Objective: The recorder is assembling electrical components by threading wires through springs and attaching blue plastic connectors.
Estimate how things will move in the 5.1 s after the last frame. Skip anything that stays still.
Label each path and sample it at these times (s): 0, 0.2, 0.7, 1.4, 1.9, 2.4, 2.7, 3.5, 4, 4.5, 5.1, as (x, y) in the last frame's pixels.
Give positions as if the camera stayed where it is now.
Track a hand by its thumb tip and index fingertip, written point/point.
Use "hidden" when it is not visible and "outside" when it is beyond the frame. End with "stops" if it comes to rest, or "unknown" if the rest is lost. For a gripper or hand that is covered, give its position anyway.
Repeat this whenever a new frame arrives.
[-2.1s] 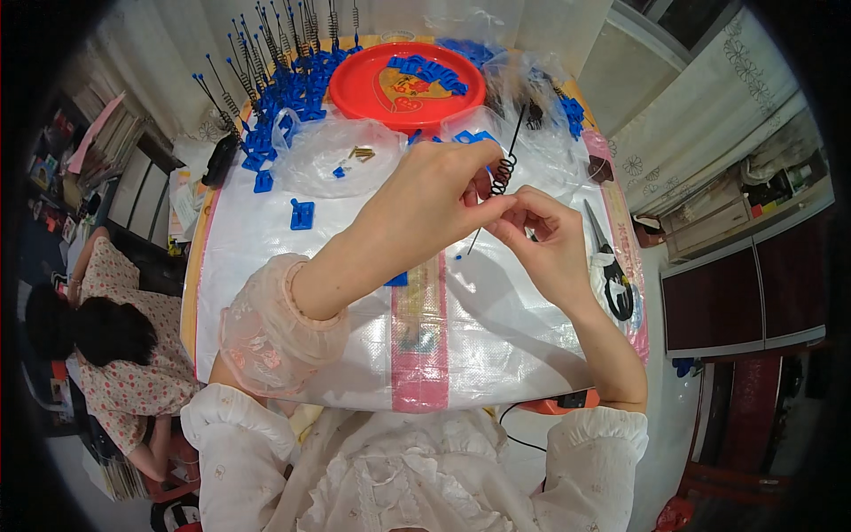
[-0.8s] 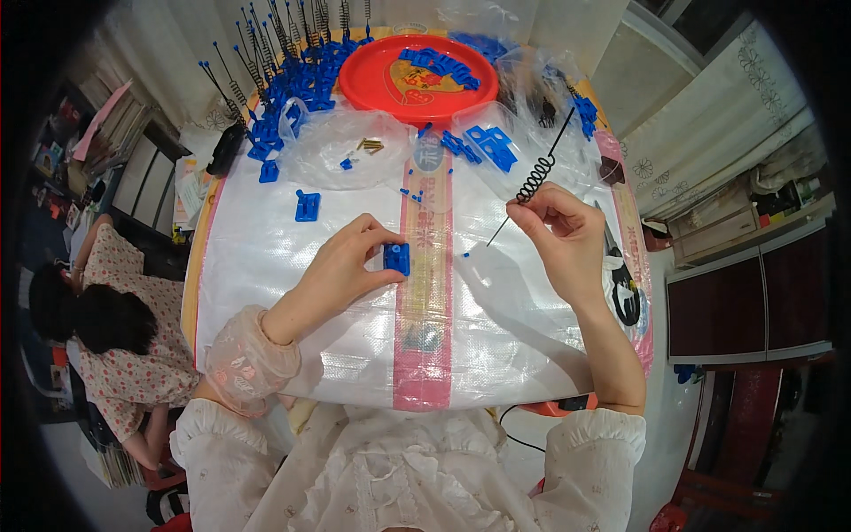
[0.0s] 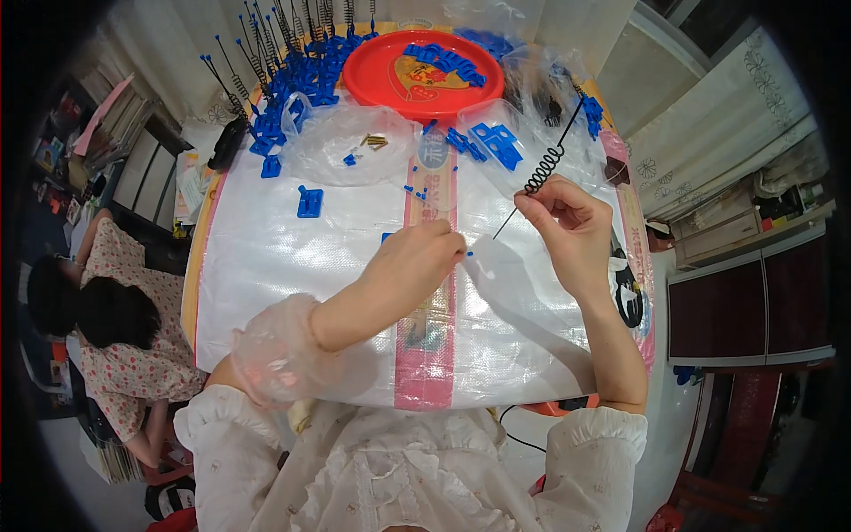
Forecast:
black coiled spring wire: (543, 170) (549, 167) (563, 161) (587, 154) (597, 138) (564, 159) (540, 174) (517, 178) stops
left hand: (456, 261)/(454, 253) (469, 249)/(464, 248) (459, 260)/(461, 253) (479, 280)/(480, 279) (462, 257)/(473, 253) (447, 252)/(462, 252) stops
right hand: (518, 203)/(523, 206) (522, 200)/(527, 203) (536, 193)/(537, 194) (552, 186)/(559, 192) (550, 173)/(559, 174) (516, 198)/(526, 194) (494, 214)/(505, 211) (482, 218)/(492, 218) stops

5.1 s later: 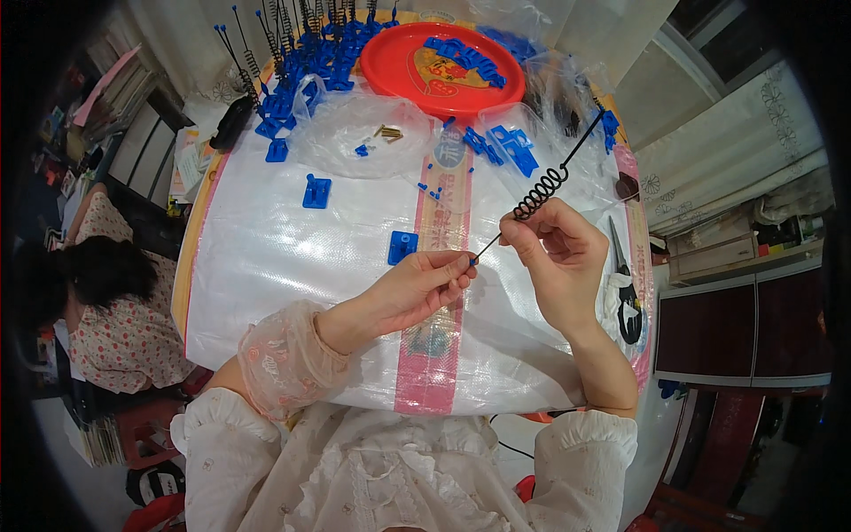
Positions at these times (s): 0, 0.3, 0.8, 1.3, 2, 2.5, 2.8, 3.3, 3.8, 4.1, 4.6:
black coiled spring wire: (540, 193) (546, 193) (538, 194) (540, 194) (537, 196) (543, 197) (546, 197) (546, 196) (598, 187) (673, 180) (726, 208)
right hand: (501, 229)/(511, 230) (504, 230)/(514, 232) (501, 230)/(512, 234) (502, 230)/(512, 233) (502, 230)/(511, 234) (505, 232)/(515, 233) (506, 231)/(517, 234) (505, 230)/(518, 235) (560, 211)/(568, 213) (618, 197)/(622, 200) (674, 232)/(677, 225)

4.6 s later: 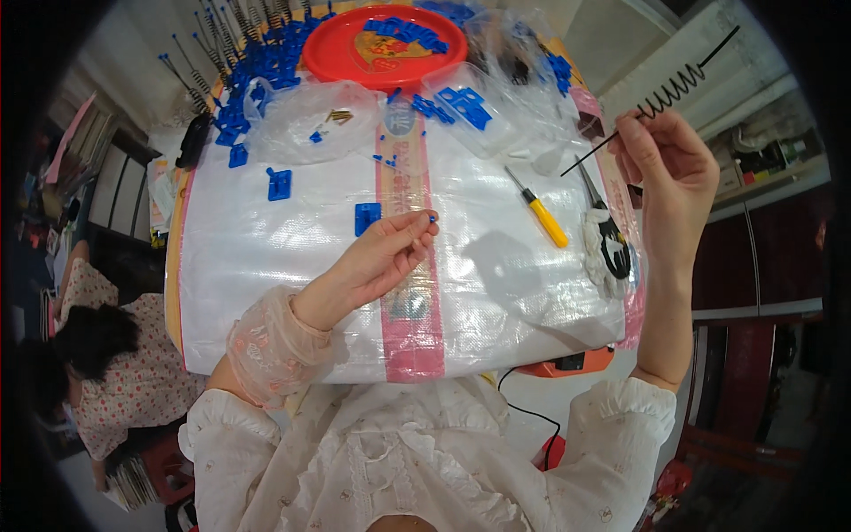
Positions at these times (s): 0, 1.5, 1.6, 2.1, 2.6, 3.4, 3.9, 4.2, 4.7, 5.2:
black coiled spring wire: (670, 90) (508, 120) (502, 124) (491, 131) (485, 134) stops
right hand: (625, 126)/(627, 121) (463, 166)/(474, 162) (461, 168)/(472, 165) (453, 170)/(467, 173) stops

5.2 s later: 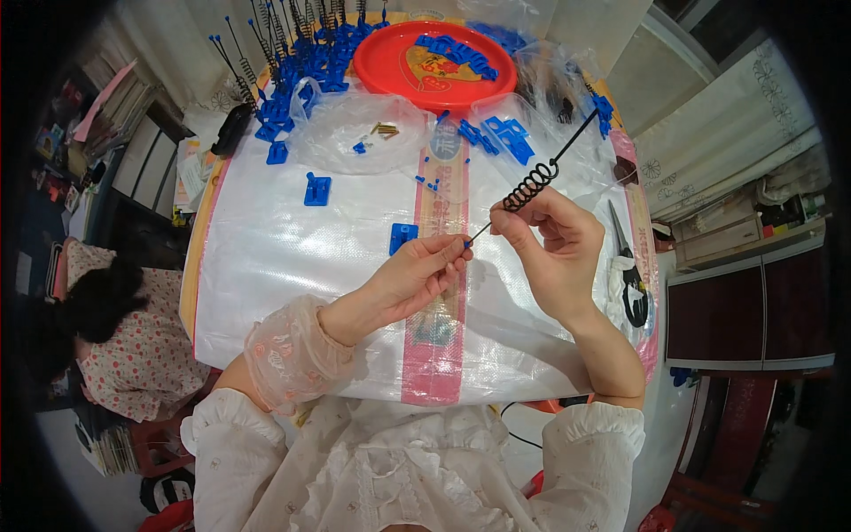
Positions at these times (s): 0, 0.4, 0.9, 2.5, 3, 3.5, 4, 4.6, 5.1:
tiny blue plastic end cap: (468, 243) (468, 243) (469, 244) (468, 244) (468, 245) (468, 246) (466, 242) (469, 227) (474, 222)
left hand: (454, 238)/(469, 242) (455, 238)/(469, 243) (455, 240)/(469, 243) (454, 240)/(468, 243) (453, 241)/(469, 245) (455, 240)/(469, 243) (453, 239)/(468, 239) (417, 207)/(468, 224) (410, 202)/(473, 218)
right hand: (492, 217)/(506, 224) (490, 216)/(504, 223) (490, 217)/(502, 223) (488, 221)/(505, 230) (489, 221)/(504, 227) (488, 222)/(503, 231) (486, 221)/(495, 224) (490, 208)/(494, 209) (494, 206)/(503, 209)

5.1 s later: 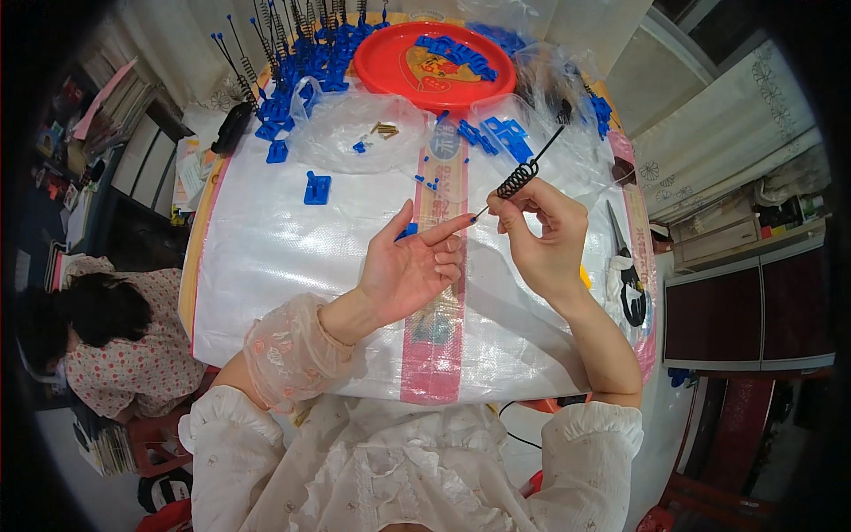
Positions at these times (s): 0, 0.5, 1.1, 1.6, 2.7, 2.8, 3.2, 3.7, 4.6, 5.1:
black coiled spring wire: (517, 180) (509, 178) (501, 180) (511, 170) (520, 209) stops
tiny blue plastic end cap: (473, 219) (473, 222) (471, 223) (473, 224) (474, 242) stops
left hand: (410, 200)/(472, 216) (410, 200)/(472, 220) (411, 204)/(468, 223) (418, 206)/(474, 226) (430, 216)/(479, 244) stops
right hand: (494, 202)/(502, 205) (492, 202)/(496, 204) (486, 203)/(491, 205) (492, 196)/(496, 201) (498, 228)/(499, 227) stops

